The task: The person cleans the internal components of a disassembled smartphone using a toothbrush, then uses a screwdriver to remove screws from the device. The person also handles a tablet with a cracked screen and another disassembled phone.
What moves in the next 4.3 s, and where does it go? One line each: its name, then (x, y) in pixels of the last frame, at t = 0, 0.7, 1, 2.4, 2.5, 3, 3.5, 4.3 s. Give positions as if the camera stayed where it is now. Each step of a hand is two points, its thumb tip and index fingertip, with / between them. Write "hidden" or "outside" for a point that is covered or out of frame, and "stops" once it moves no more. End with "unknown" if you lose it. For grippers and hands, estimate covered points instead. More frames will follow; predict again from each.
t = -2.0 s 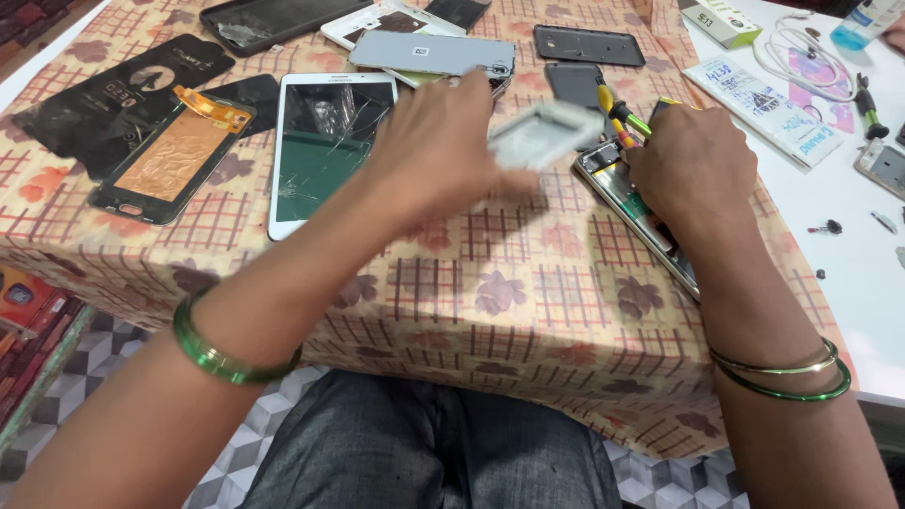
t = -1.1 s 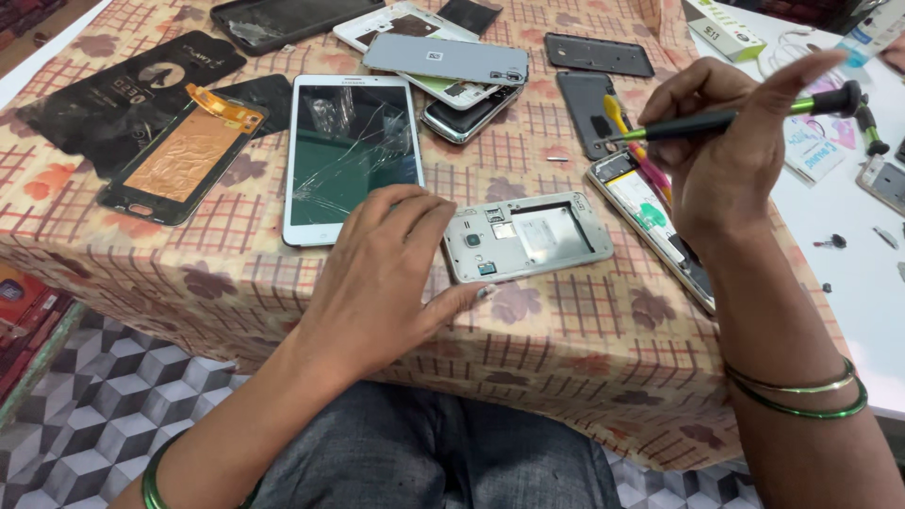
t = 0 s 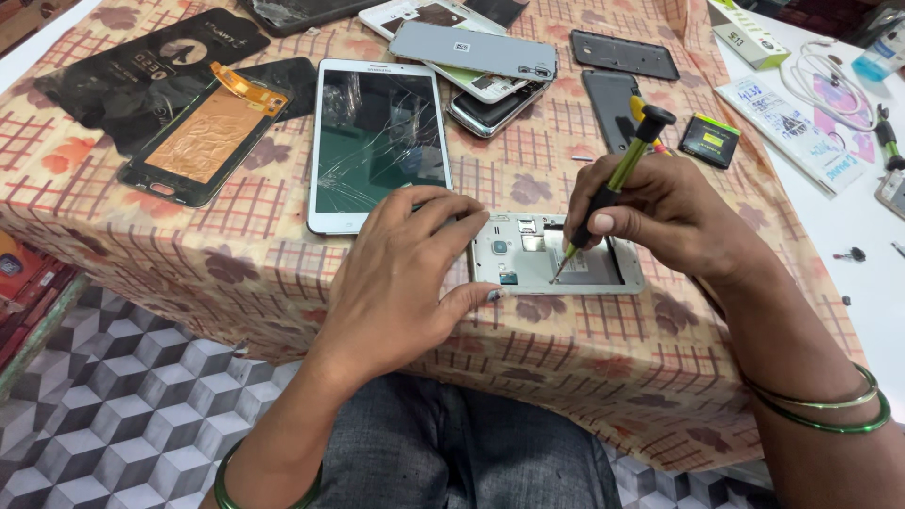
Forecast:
white smartphone with back cover removed: (557, 253) (557, 255) (578, 259) stops
green and black screwdriver: (611, 191) (624, 222) (589, 195) (623, 197) (616, 195) (596, 203) (618, 201) (619, 189)
left hand: (492, 294)/(477, 217) (488, 292)/(477, 216) (577, 228)/(594, 145) (654, 211)/(631, 180) (662, 214)/(609, 176) (616, 190)/(622, 152) (665, 231)/(615, 186) (644, 207)/(590, 182)
right hand: (592, 227)/(578, 230) (605, 250)/(592, 232) (591, 225)/(573, 228) (603, 252)/(590, 206) (610, 231)/(594, 198) (608, 246)/(585, 226) (600, 242)/(588, 211) (584, 251)/(586, 230)

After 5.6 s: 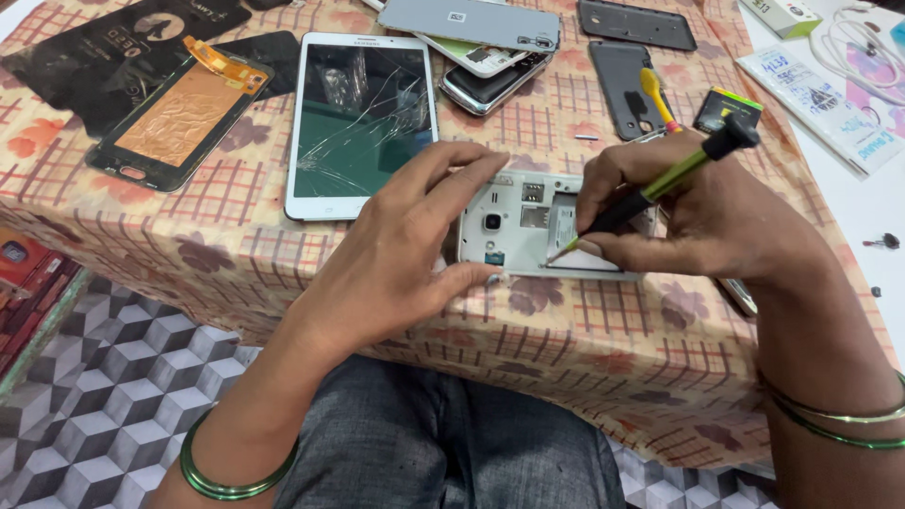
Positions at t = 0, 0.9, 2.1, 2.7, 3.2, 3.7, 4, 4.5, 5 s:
white smartphone with back cover removed: (554, 225) (523, 203) (517, 196) (515, 196) (514, 196) (511, 197) (509, 196) (505, 189) (486, 169)
green and black screwdriver: (648, 195) (664, 217) (642, 213) (635, 215) (647, 232) (636, 222) (637, 222) (635, 209) (617, 220)
left hand: (491, 279)/(499, 159) (479, 263)/(476, 147) (474, 262)/(476, 144) (477, 263)/(477, 143) (473, 260)/(476, 141) (471, 257)/(472, 141) (469, 257)/(470, 141) (471, 250)/(464, 133) (466, 233)/(446, 119)
right hand: (593, 253)/(593, 228) (613, 249)/(613, 224) (589, 245)/(578, 230) (580, 247)/(566, 226) (574, 254)/(583, 226) (578, 252)/(578, 230) (580, 251)/(593, 234) (580, 237)/(590, 202) (581, 244)/(563, 228)

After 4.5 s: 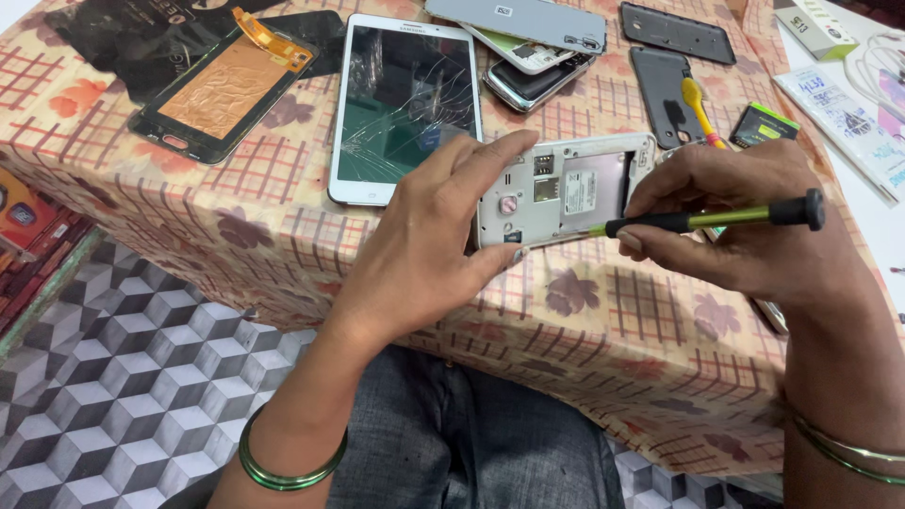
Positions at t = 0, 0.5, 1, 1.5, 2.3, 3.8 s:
white smartphone with back cover removed: (564, 191) (549, 169) (545, 167) (535, 158) stops
green and black screwdriver: (689, 222) (672, 231) (665, 212) (669, 221) (664, 220) (661, 200)
left hand: (515, 250)/(523, 132) (512, 232)/(509, 116) (510, 233)/(501, 116) (508, 223)/(489, 112) stops
right hand: (628, 246)/(641, 212) (631, 253)/(615, 235) (608, 229)/(641, 200) (632, 221)/(631, 200) (631, 223)/(633, 208) (629, 206)/(640, 189)

